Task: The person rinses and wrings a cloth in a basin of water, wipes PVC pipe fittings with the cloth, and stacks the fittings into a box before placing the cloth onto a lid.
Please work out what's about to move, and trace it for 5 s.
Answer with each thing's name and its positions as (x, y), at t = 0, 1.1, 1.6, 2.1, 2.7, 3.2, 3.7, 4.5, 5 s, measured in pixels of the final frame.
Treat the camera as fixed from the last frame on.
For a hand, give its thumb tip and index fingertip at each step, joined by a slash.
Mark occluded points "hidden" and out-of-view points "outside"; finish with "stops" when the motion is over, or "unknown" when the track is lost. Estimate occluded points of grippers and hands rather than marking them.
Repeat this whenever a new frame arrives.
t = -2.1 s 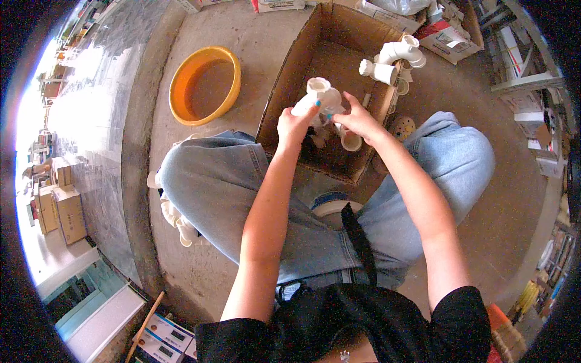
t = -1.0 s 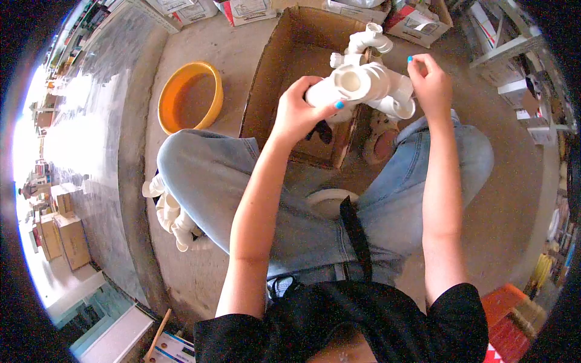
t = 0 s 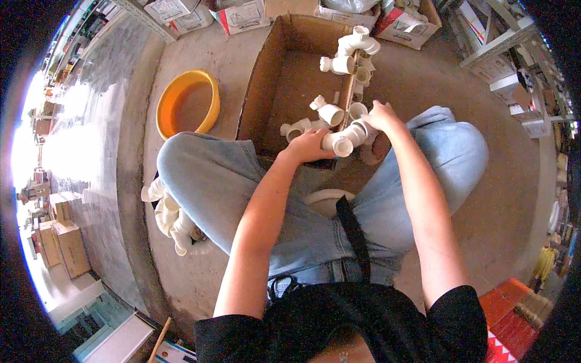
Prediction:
dark brown cloth: hidden (296, 123) (300, 92) (315, 70) hidden hidden hidden hidden (40, 258)
left hand: (331, 158)/(327, 131) (301, 114)/(295, 93) (287, 90)/(293, 70) (276, 91)/(287, 65) unknown
right hand: (362, 117)/(375, 105) (334, 129)/(338, 103) (310, 92)/(307, 77) (351, 66)/(330, 43) unknown

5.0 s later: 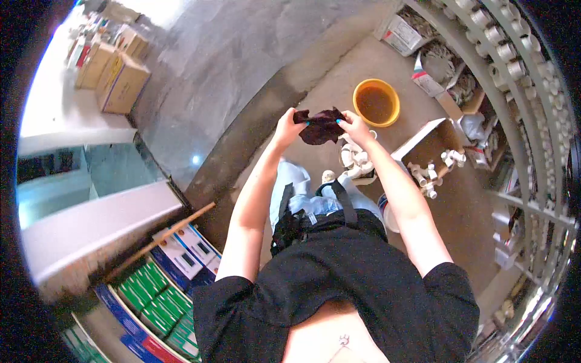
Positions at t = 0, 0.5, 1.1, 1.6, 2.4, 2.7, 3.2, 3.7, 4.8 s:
dark brown cloth: (320, 126) (330, 45) (387, 41) (401, 64) (376, 96) (377, 102) stops
left hand: (305, 124)/(299, 117) (312, 40)/(313, 35) (374, 26)/(378, 25) (398, 49)/(400, 53) (380, 92)/(383, 96) (370, 97)/(380, 105) (372, 97)/(376, 106) (389, 102)/(381, 105) (379, 100)/(384, 98)
right hand: (337, 121)/(336, 117) (349, 57)/(352, 54) (397, 52)/(400, 56) (398, 73)/(401, 77) (373, 106)/(375, 108) (370, 101)/(380, 107) (364, 103)/(366, 106) (378, 100)/(382, 102) (375, 112)/(373, 118)

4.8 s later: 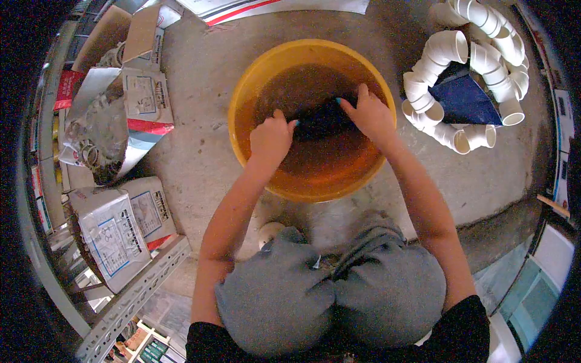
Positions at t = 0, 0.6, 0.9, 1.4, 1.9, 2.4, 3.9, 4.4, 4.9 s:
dark brown cloth: (320, 121) (317, 107) (317, 107) (330, 103) (325, 115) (307, 120) (340, 116) (319, 128) (313, 123)
left hand: (299, 124)/(279, 119) (312, 154)/(322, 143) (300, 128)/(306, 112) (326, 117)/(319, 100) (340, 118)/(332, 98) (302, 93)/(308, 99) (347, 140)/(347, 100) (339, 139)/(325, 116) (309, 102)/(308, 110)
right hand: (344, 100)/(361, 92) (337, 109)/(343, 99) (330, 101)/(336, 97) (351, 78)/(326, 83) (339, 86)/(318, 90) (315, 101)/(315, 116) (339, 91)/(324, 95) (326, 100)/(313, 105) (323, 102)/(313, 113)

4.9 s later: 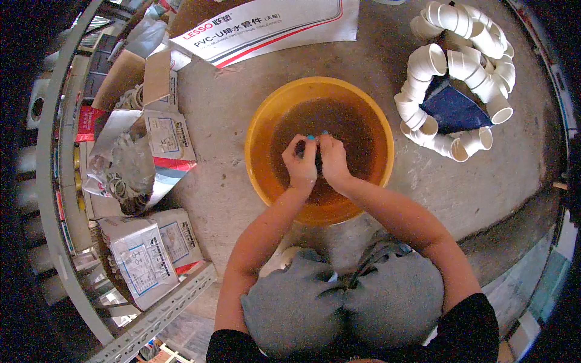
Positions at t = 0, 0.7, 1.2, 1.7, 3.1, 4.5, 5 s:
dark brown cloth: (316, 155) (329, 155) (324, 153) (324, 155) (322, 150) stops
left hand: (309, 138)/(310, 145) (338, 172)/(322, 118) (320, 151)/(313, 131) (341, 170)/(331, 160) (322, 154)/(334, 142) (311, 158)/(305, 133) (330, 160)/(312, 131)
right hand: (323, 136)/(316, 146) (323, 136)/(321, 139) (318, 126)/(319, 131) (319, 152)/(333, 157) (323, 140)/(320, 154) (325, 130)/(325, 137) (328, 128)/(309, 135)

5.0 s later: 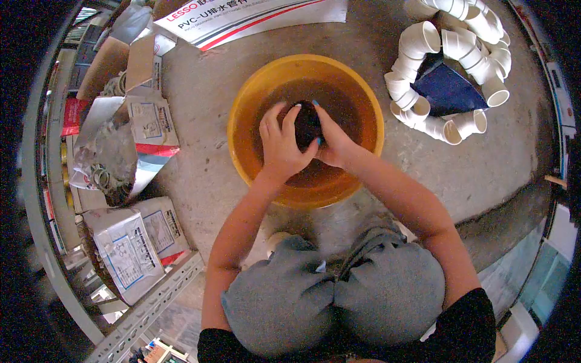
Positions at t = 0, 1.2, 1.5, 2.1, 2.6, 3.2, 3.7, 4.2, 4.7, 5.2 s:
dark brown cloth: (307, 126) (308, 125) (303, 136) (305, 150) (313, 125) (301, 147) (317, 116) (281, 134) hidden hidden
left hand: (316, 138)/(297, 106) (306, 129)/(297, 105) (319, 148)/(310, 136) (317, 165)/(312, 154) (307, 145)/(302, 111) (312, 162)/(311, 147) (290, 160)/(283, 122) (299, 176)/(266, 94) unknown
right hand: (314, 105)/(294, 112) (311, 107)/(311, 117) (300, 125)/(311, 129) (300, 140)/(313, 136) (310, 113)/(314, 122) (301, 134)/(313, 137) (314, 110)/(331, 108) (318, 142)/(320, 111) unknown

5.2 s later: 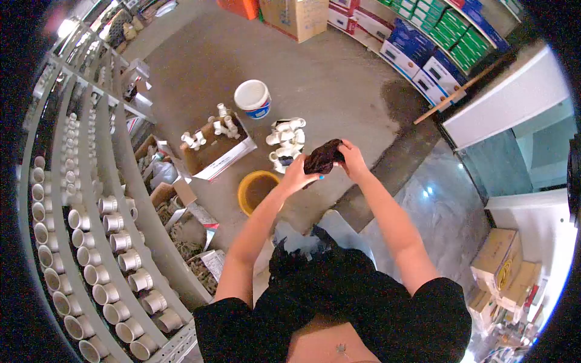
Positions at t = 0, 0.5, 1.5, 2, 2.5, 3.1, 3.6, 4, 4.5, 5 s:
dark brown cloth: (324, 158) (365, 126) (342, 34) (315, 16) (263, 10) (225, 33) (210, 49) (194, 82) (189, 118) (208, 128)
left hand: (320, 177)/(308, 160) (356, 131)/(352, 124) (325, 32)/(323, 29) (297, 5)/(290, 6) (253, 20)/(254, 22) (226, 37)/(219, 39) (209, 57)/(206, 60) (188, 88)/(190, 93) (195, 115)/(191, 120) (208, 127)/(202, 134)
right hand: (338, 146)/(332, 143) (372, 111)/(369, 112) (350, 28)/(350, 33) (317, 6)/(312, 13) (266, 2)/(262, 7) (219, 25)/(214, 29) (208, 43)/(207, 46) (190, 81)/(192, 82) (188, 115)/(187, 121) (205, 131)/(205, 134)

